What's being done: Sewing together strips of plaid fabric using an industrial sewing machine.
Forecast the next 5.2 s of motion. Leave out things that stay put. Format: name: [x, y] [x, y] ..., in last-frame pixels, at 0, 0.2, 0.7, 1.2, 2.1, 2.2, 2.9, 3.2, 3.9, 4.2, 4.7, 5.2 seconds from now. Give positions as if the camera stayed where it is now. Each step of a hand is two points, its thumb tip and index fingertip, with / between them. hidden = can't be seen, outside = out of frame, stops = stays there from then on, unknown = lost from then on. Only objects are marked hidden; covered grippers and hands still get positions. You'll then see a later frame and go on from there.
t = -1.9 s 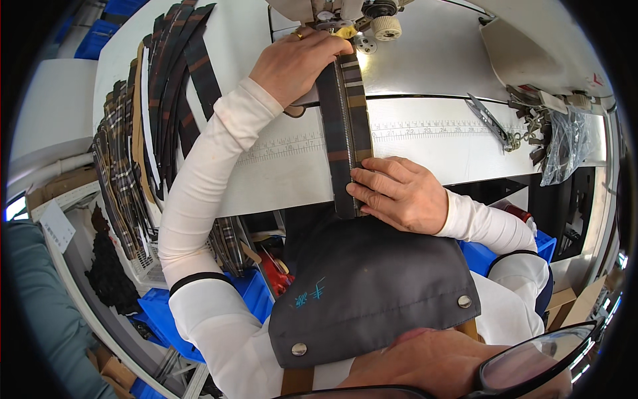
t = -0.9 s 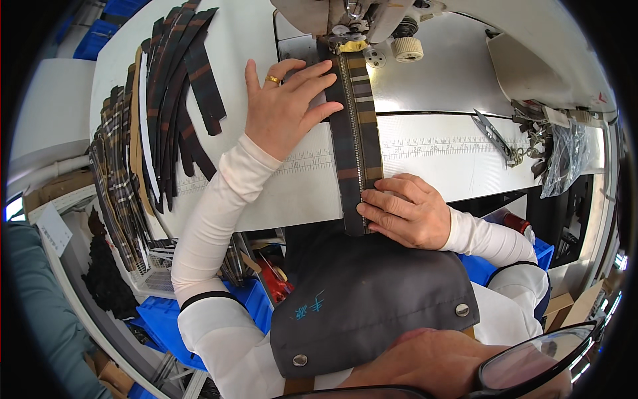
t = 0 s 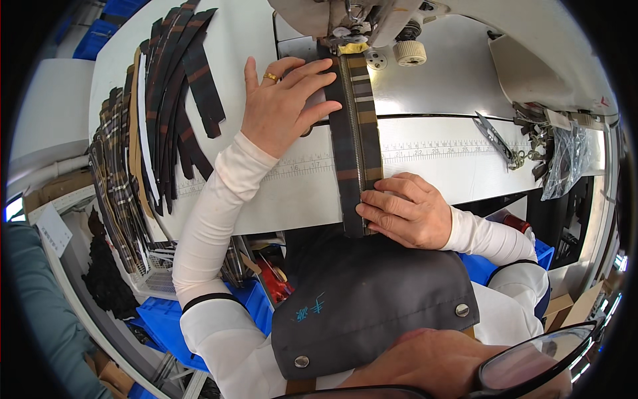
plaid fabric zipper panel: [355, 134] [354, 134] [354, 134] [353, 134] [351, 104] [351, 98] [348, 68] [347, 68] [342, 64] [339, 63] stops
left hand: [333, 109]/[328, 78] [332, 101]/[335, 68] [328, 90]/[338, 60] [326, 105]/[325, 71] [330, 105]/[329, 83] [330, 105]/[328, 82] [332, 106]/[331, 79] [328, 104]/[330, 74] [325, 95]/[330, 72] [325, 93]/[329, 72] [316, 78]/[324, 62] [311, 82]/[327, 68]
right hand: [377, 222]/[363, 208] [377, 220]/[363, 205] [380, 223]/[363, 206] [378, 220]/[362, 205] [380, 198]/[363, 185] [382, 195]/[362, 182] [380, 159]/[359, 144] [376, 139]/[354, 122] [362, 99]/[346, 86] [362, 92]/[348, 77] [369, 82]/[356, 66] [369, 82]/[355, 67]

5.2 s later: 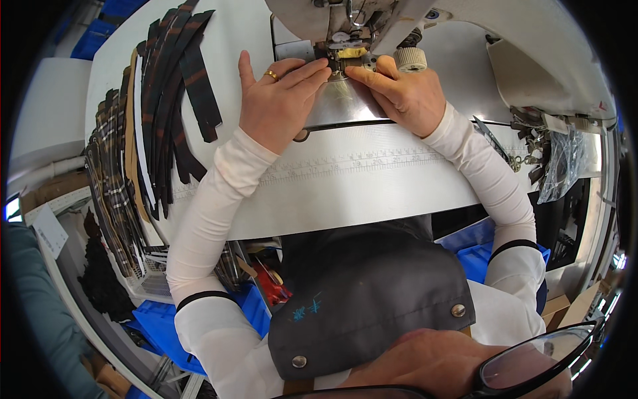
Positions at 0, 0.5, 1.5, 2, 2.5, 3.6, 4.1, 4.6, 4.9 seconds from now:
plaid fabric zipper panel: [337, 64] [295, 52] [210, 42] [165, 151] [179, 156] [310, 159] [310, 161] [311, 162] [322, 160]
left hand: [309, 86]/[325, 72] [313, 77]/[319, 63] [165, 33]/[170, 18] [163, 161]/[162, 139] [168, 167]/[163, 142] [283, 104]/[283, 99] [275, 103]/[277, 94] [261, 99]/[266, 102] [268, 102]/[270, 91]
right hand: [367, 86]/[354, 72] [377, 76]/[370, 67] [403, 89]/[394, 79] [368, 105]/[354, 101] [362, 120]/[349, 112] [350, 237]/[344, 246] [350, 240]/[352, 250] stops

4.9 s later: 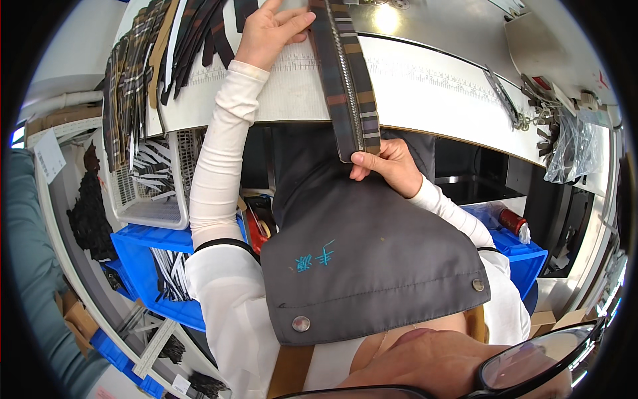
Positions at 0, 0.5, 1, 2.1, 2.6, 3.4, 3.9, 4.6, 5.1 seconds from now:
plaid fabric zipper panel: [342, 62] [349, 60] [347, 62] [224, 166] [228, 162] [233, 159] [235, 158] [234, 160] [233, 125]
left hand: [305, 7]/[307, 4] [302, 18]/[306, 27] [355, 71]/[356, 59] [174, 181]/[179, 180] [177, 178]/[182, 175] [169, 180]/[185, 167] [179, 168]/[181, 164] [175, 162]/[177, 163] [226, 135]/[233, 131]
right hand: [355, 156]/[352, 164] [366, 151]/[360, 153] [373, 142]/[362, 144] [289, 151]/[284, 153] [295, 149]/[290, 148] [305, 151]/[307, 150] [309, 154]/[307, 152] [309, 158]/[312, 163] [304, 181]/[300, 187]

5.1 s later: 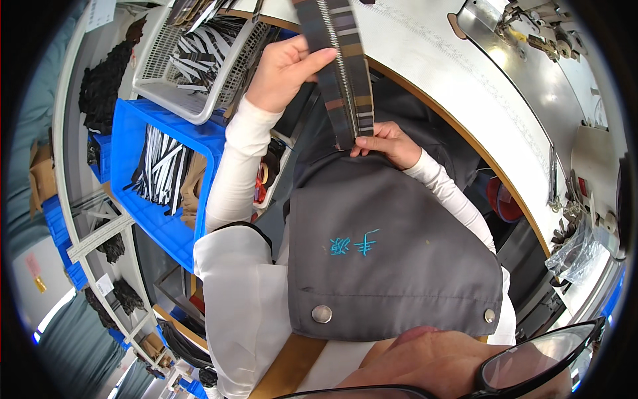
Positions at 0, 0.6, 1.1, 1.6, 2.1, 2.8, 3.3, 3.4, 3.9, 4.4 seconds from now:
plaid fabric zipper panel: [334, 45] [370, 47] [382, 51] [381, 52] [385, 51] [388, 51] [384, 51] [381, 51] [381, 55] [355, 64]
left hand: [332, 45]/[336, 48] [359, 41]/[366, 43] [372, 73]/[377, 73] [374, 73]/[378, 73] [374, 61]/[382, 72] [379, 68]/[381, 77] [384, 99]/[389, 90] [383, 97]/[388, 88] [380, 96]/[386, 92] [350, 63]/[355, 57]
right hand: [359, 138]/[350, 142] [363, 141]/[354, 145] [374, 134]/[363, 133] [384, 125]/[370, 138] [391, 122]/[377, 136] [380, 134]/[372, 128] [375, 138]/[369, 134] [375, 136]/[369, 135] [375, 136]/[371, 137] [404, 124]/[399, 129]

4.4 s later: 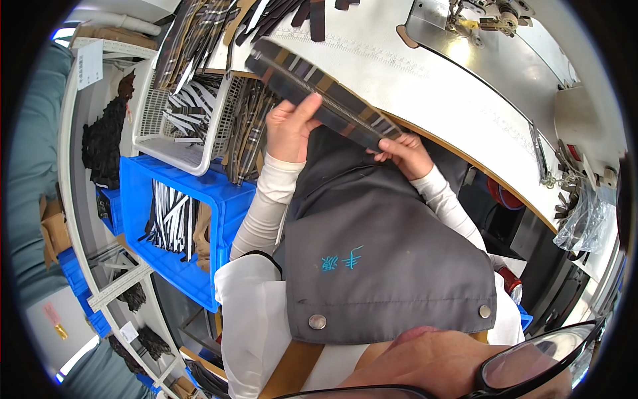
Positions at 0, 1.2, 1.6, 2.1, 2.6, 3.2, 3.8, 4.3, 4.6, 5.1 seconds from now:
plaid fabric zipper panel: [324, 98] [374, 102] [376, 100] [373, 96] [374, 91] [374, 86] [376, 87] [380, 71] [402, 59] [423, 62]
left hand: [317, 99]/[321, 93] [367, 174]/[373, 156] [368, 168]/[372, 155] [368, 165]/[373, 156] [368, 158]/[369, 155] [366, 158]/[367, 154] [366, 159]/[369, 153] [292, 53]/[291, 40] [360, 23]/[356, 3] [392, 21]/[389, 6]
right hand: [382, 143]/[379, 149] [431, 108]/[424, 85] [410, 142]/[405, 118] [380, 143]/[373, 95] [385, 73]/[373, 41] [404, 58]/[383, 27] [400, 62]/[386, 34] [459, 134]/[459, 110] [450, 156]/[452, 133] [439, 155]/[442, 135]

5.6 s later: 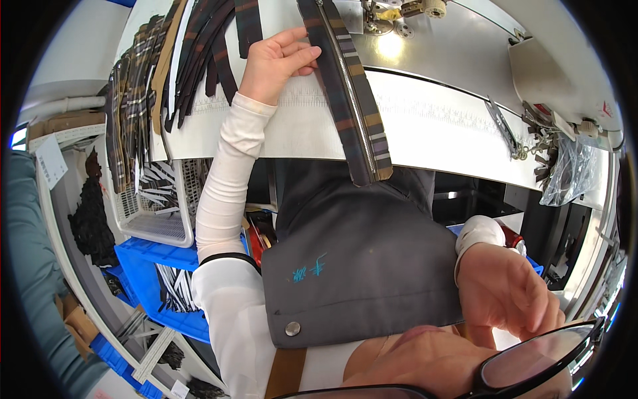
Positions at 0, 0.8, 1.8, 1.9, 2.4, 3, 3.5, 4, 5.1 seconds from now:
plaid fabric zipper panel: [346, 82] [340, 88] [327, 83] stops
left hand: [316, 49]/[310, 30] [319, 55]/[320, 33] [303, 43]/[299, 20] [301, 41]/[297, 18] [304, 33]/[303, 13] unknown
right hand: [492, 370]/[527, 375] [468, 363]/[521, 371] [487, 345]/[489, 335] [478, 304]/[468, 271] [403, 10]/[392, 18] [401, 11]/[390, 19] [403, 13]/[389, 19] [413, 26]/[401, 30] [426, 35]/[415, 26]

